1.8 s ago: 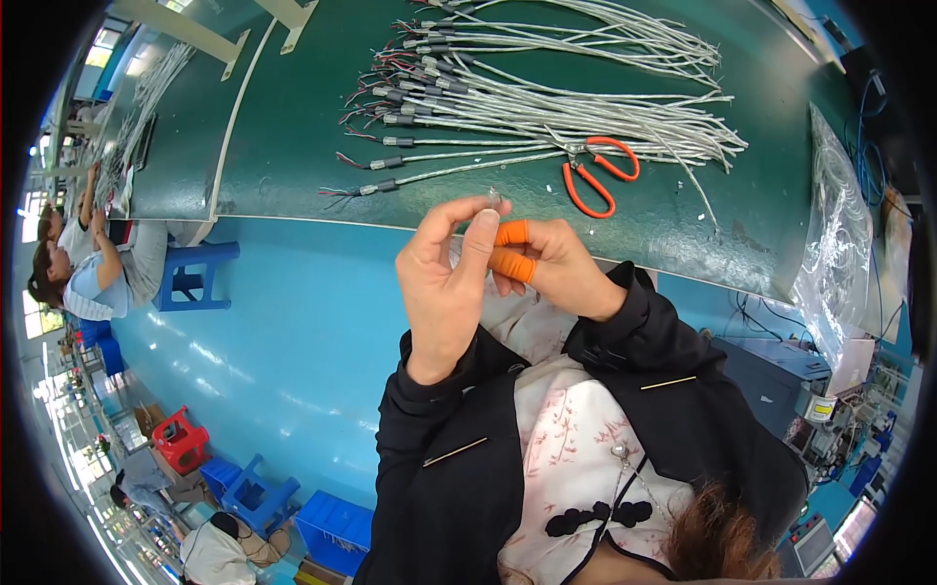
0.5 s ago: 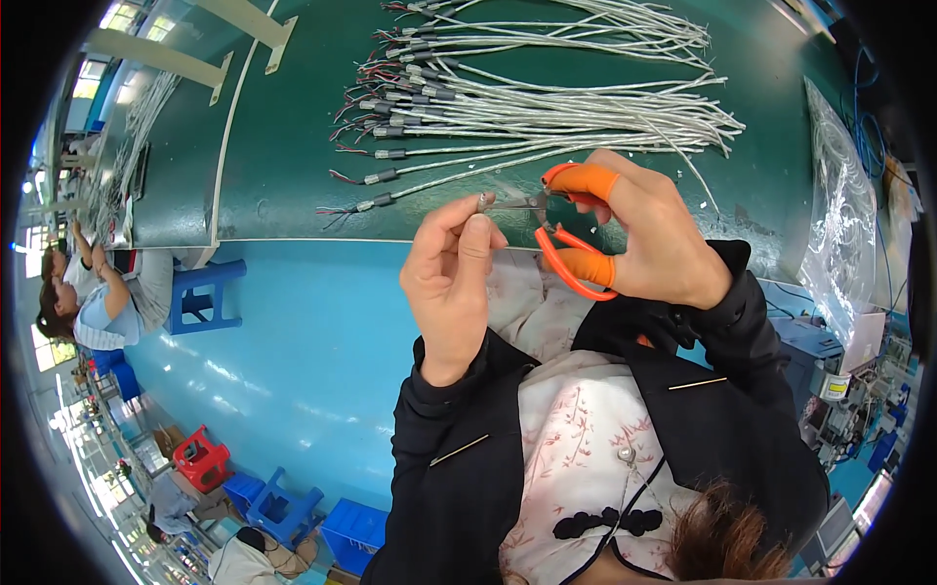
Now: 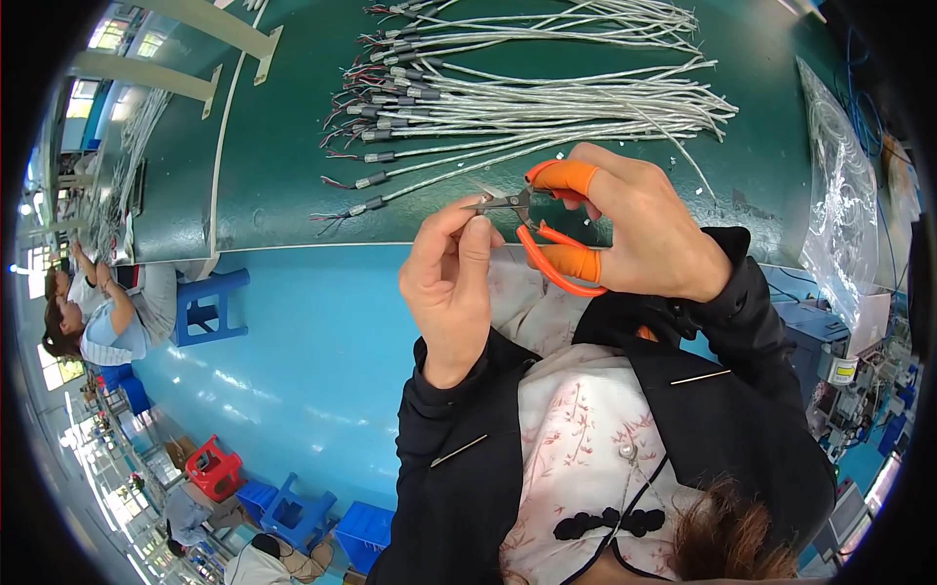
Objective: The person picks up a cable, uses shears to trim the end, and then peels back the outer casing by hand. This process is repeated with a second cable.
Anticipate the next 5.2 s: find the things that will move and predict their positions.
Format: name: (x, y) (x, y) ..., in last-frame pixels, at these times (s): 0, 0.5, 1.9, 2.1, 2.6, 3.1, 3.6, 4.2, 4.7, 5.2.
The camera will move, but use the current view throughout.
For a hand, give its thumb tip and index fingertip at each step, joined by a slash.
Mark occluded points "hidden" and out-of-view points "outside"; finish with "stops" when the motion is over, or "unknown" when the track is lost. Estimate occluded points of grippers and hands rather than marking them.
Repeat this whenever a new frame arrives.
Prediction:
orange-handled shears: (542, 218) (537, 221) (568, 147) (571, 139) stops
white cable with grey connector: (482, 205) (478, 210) (477, 219) (494, 221) (523, 237) (539, 259) (523, 242) (480, 226) stops
left hand: (482, 227)/(481, 205) (474, 230)/(476, 206) (469, 234)/(489, 220) (482, 236)/(502, 227) (514, 252)/(518, 241) (510, 272)/(524, 251) (501, 248)/(509, 233) (474, 238)/(474, 227) (461, 241)/(462, 225) (461, 241)/(465, 225)
right hand: (556, 244)/(548, 179) (558, 239)/(542, 183) (585, 157)/(579, 127) (554, 194)/(543, 170) (560, 244)/(536, 226) (552, 253)/(551, 255) (538, 243)/(534, 254) (551, 172)/(540, 177) (490, 230)/(477, 215) (496, 225)/(489, 214)

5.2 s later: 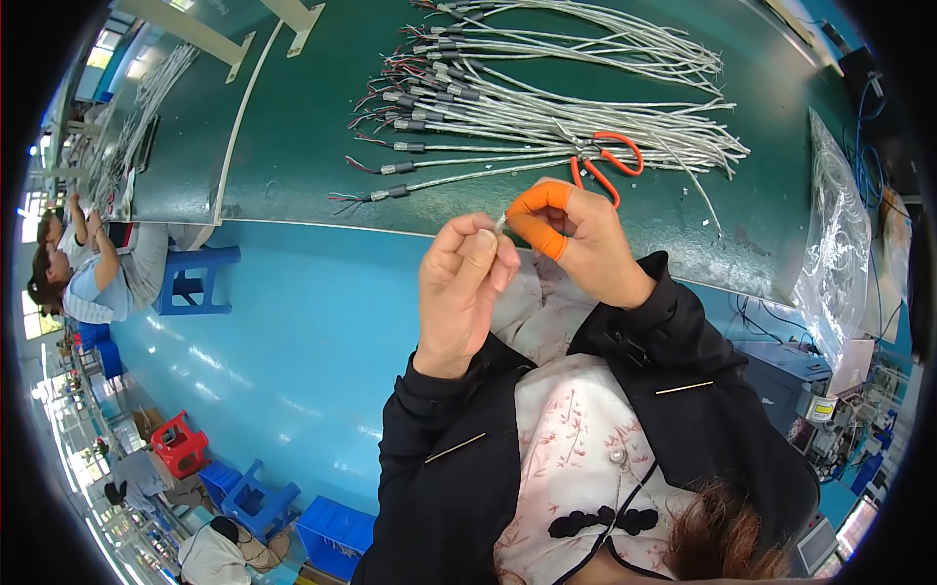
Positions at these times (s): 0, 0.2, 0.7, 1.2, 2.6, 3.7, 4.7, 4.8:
orange-handled shears: (597, 156) (597, 156) (597, 156) (597, 156) (597, 156) (591, 161) (661, 178) (678, 168)
white cable with grey connector: (499, 225) (490, 219) (502, 220) (498, 211) (540, 172) hidden hidden hidden
left hand: (485, 237)/(491, 223) (489, 236)/(478, 220) (503, 240)/(473, 220) (509, 244)/(473, 207) (364, 269)/(371, 264) (532, 152)/(536, 141) (544, 35)/(541, 32) (538, 10)/(536, 4)
right hand: (520, 227)/(514, 216) (537, 214)/(530, 202) (525, 232)/(508, 218) (518, 219)/(505, 208) (669, 116)/(652, 109) (600, 183)/(612, 163) (641, 177)/(644, 175) (651, 169)/(648, 167)

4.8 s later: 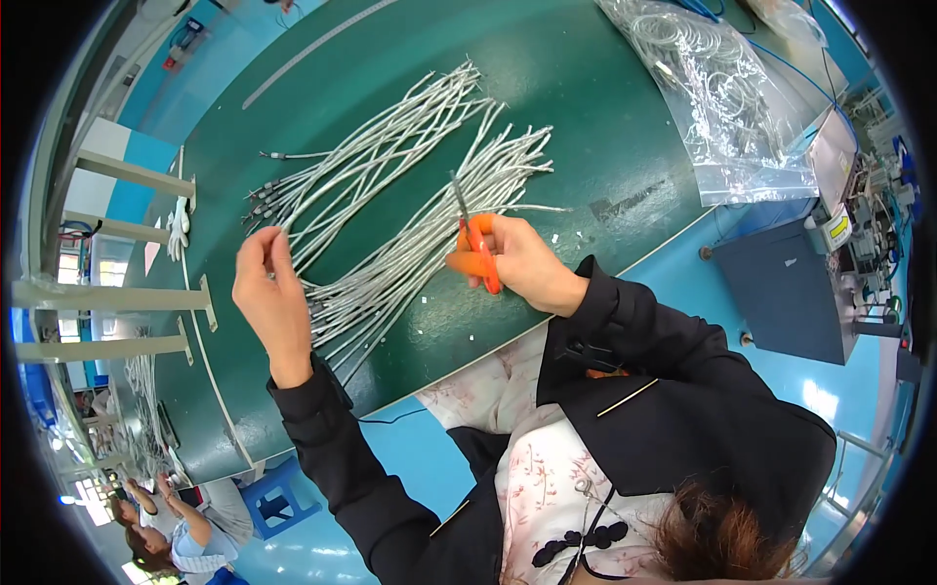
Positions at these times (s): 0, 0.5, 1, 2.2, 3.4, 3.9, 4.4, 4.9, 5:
orange-handled shears: (474, 238) (402, 293) (416, 429) (380, 382) (408, 389) (400, 403) stops
white cable with grey connector: (359, 205) (384, 317) (364, 402) (353, 410) (367, 404) stops
left hand: (286, 239)/(283, 234) (411, 423)/(407, 418) (298, 441)/(296, 413) (359, 419)/(343, 416) (372, 414)/(369, 401) (375, 417)/(365, 404) (373, 416)/(364, 403) (371, 409)/(366, 398) (372, 408)/(365, 397)
right hand: (456, 260)/(460, 253) (397, 319)/(391, 308) (422, 446)/(408, 435) (384, 398)/(357, 370) (420, 402)/(401, 364) (415, 417)/(393, 370) (413, 410)/(401, 372) (415, 397)/(416, 372) (415, 398)/(417, 372)

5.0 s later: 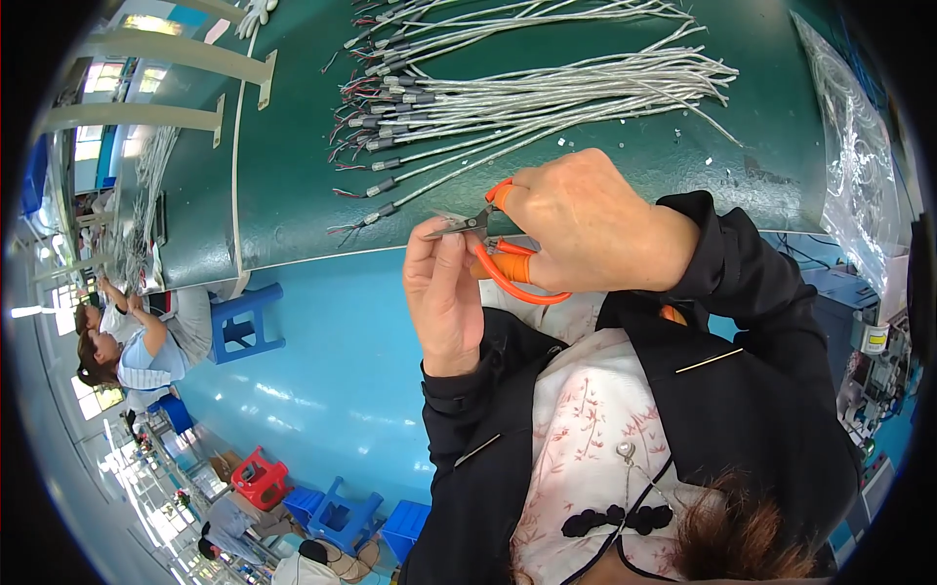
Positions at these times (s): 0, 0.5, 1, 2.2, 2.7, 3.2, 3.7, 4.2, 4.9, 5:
left hand: (451, 235)/(449, 219) (454, 235)/(446, 217) (456, 236)/(451, 220) (458, 239)/(456, 222) (457, 238)/(460, 221) (461, 240)/(461, 225) (461, 237)/(457, 218) (460, 239)/(462, 222) (459, 241)/(464, 230) (458, 241)/(465, 231)
right hand: (513, 244)/(534, 213) (515, 241)/(539, 217) (500, 251)/(534, 209) (516, 251)/(530, 204) (513, 249)/(528, 203) (510, 245)/(517, 199) (518, 244)/(520, 202) (521, 244)/(519, 201) (519, 245)/(533, 206) (517, 243)/(513, 201)

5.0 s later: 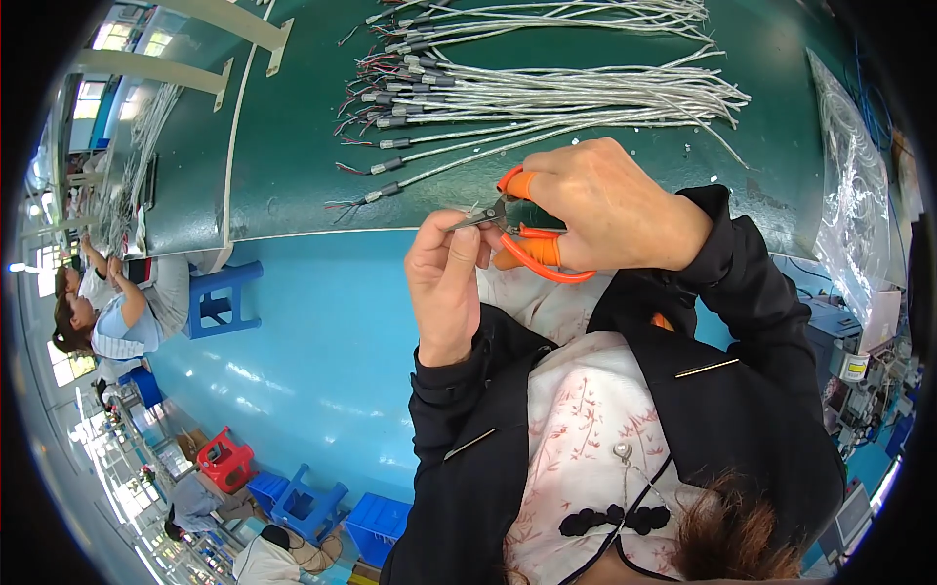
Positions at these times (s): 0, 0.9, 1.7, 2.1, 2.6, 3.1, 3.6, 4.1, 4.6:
orange-handled shears: (517, 224) (520, 229) (520, 226) (521, 227) (524, 225) (522, 227) (522, 221) (595, 143) (597, 140)
white cable with grey connector: (471, 214) (473, 221) (471, 216) (471, 216) (467, 217) (466, 219) (468, 215) (483, 212) (553, 278)
left hand: (467, 227)/(474, 218) (472, 234)/(483, 225) (468, 233)/(471, 218) (467, 235)/(472, 219) (465, 227)/(474, 217) (466, 230)/(474, 219) (464, 226)/(467, 214) (479, 225)/(475, 214) (534, 279)/(537, 267)
right hand: (526, 235)/(527, 193) (534, 236)/(526, 195) (523, 249)/(535, 195) (527, 243)/(540, 198) (537, 233)/(532, 194) (538, 235)/(531, 196) (534, 235)/(535, 193) (602, 146)/(612, 119) (571, 287)/(576, 276)

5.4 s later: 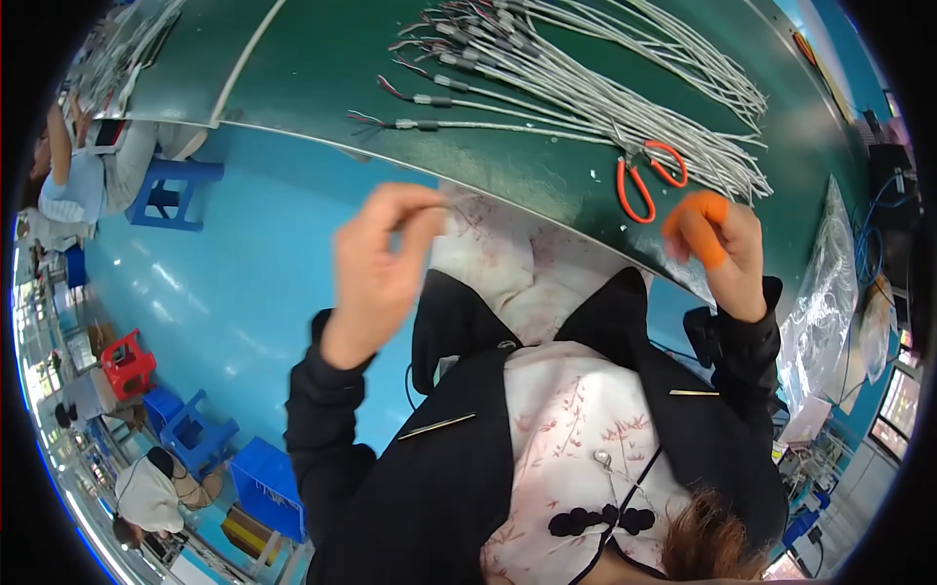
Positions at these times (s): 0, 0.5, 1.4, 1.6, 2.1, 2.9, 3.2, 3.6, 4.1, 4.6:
white cable with grey connector: (451, 209) (495, 171) (439, 184) (441, 191) (443, 193) (433, 207) (428, 213) stops
left hand: (421, 210)/(425, 202) (487, 180)/(495, 167) (416, 177)/(423, 174) (420, 178)/(422, 175) (422, 178)/(428, 175) (418, 214)/(416, 198) (415, 223)/(413, 209) stops
right hand: (676, 216)/(667, 234) (537, 187)/(519, 166) (464, 221)/(469, 203) (461, 218)/(473, 198) (463, 226)/(470, 205) (446, 233)/(460, 213) (437, 234)/(453, 212) (442, 235)/(457, 220) (439, 239)/(453, 222) (438, 241)/(449, 227)

